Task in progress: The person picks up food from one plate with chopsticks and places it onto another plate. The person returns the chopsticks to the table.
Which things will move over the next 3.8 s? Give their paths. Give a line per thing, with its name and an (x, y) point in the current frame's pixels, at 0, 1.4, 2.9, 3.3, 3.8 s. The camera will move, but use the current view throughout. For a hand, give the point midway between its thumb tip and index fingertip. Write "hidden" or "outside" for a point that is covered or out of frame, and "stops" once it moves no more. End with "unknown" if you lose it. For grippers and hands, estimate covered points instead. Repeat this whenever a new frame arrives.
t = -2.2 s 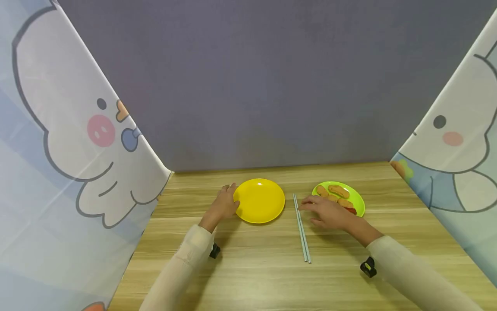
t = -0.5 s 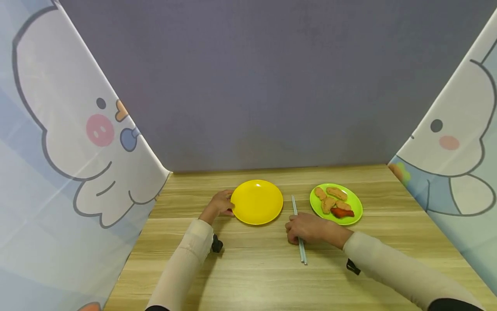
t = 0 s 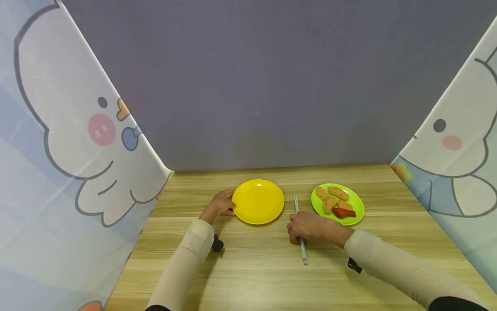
pair of pale blue chopsticks: (301, 230) (301, 212) (304, 190) (302, 193) (305, 195)
right hand: (304, 246) (302, 213) (305, 194) (304, 199) (303, 201)

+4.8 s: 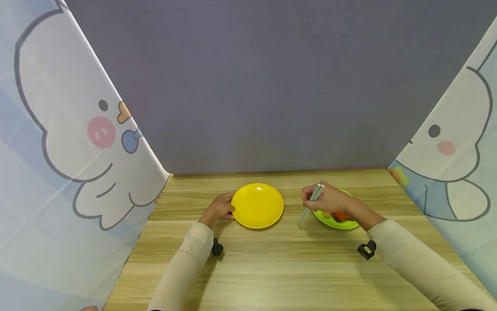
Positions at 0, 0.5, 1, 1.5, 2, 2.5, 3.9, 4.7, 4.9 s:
pair of pale blue chopsticks: (311, 202) (313, 198) (320, 191) (330, 185) (340, 181) (345, 181) stops
right hand: (308, 208) (306, 204) (313, 194) (326, 182) (336, 178) (341, 176) (344, 178) stops

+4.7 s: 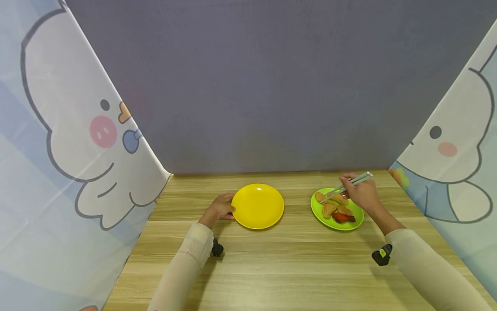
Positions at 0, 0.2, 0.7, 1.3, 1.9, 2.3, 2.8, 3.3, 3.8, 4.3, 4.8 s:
pair of pale blue chopsticks: (347, 186) (348, 185) (350, 186) (353, 184) (344, 184) (331, 186) (314, 190) (301, 193) stops
small golden chicken nugget: (321, 198) (321, 198) (320, 196) (320, 194) (308, 192) (298, 194) (282, 199) (272, 204) stops
right hand: (345, 180) (345, 180) (348, 179) (354, 177) (344, 176) (331, 179) (314, 182) (300, 186) (297, 192) stops

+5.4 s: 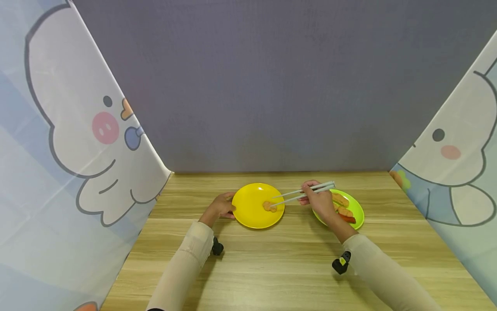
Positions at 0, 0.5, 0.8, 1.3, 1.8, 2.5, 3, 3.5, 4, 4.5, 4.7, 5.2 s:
pair of pale blue chopsticks: (303, 194) (313, 191) (322, 189) (338, 187) (351, 187) (369, 188) (372, 188) stops
right hand: (304, 188) (314, 185) (323, 182) (339, 181) (354, 179) (371, 180) (376, 181) (374, 184) (373, 183) (384, 179) stops

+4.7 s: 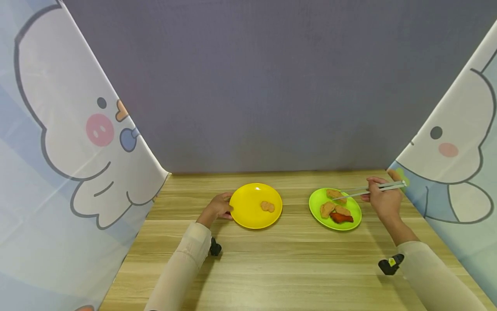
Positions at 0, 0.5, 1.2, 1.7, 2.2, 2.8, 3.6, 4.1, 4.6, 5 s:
pair of pale blue chopsticks: (370, 190) (370, 190) (363, 188) (357, 186) (344, 185) (329, 184) (311, 183) (302, 184) (295, 186) (292, 188)
long golden fried chicken piece: (336, 195) (335, 194) (328, 193) (322, 191) (310, 191) (299, 191) (281, 190) (273, 192) (268, 194) (267, 196)
right hand: (378, 180) (380, 177) (368, 180) (361, 177) (346, 176) (332, 174) (312, 174) (302, 175) (295, 177) (293, 179)

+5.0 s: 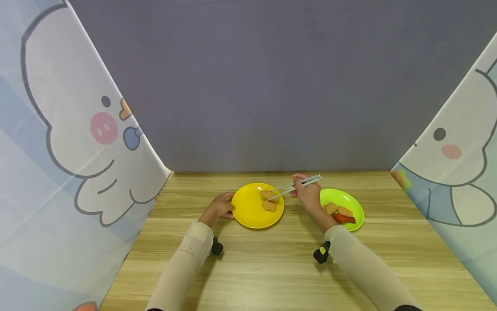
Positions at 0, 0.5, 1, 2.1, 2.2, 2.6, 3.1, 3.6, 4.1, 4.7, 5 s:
pair of pale blue chopsticks: (294, 188) (294, 189) (298, 188) (331, 187) (333, 187) (342, 187) (351, 188) (359, 189) stops
right hand: (295, 179) (294, 180) (298, 179) (331, 177) (334, 178) (342, 178) (352, 179) (361, 179) (365, 178) (361, 180) (360, 181)

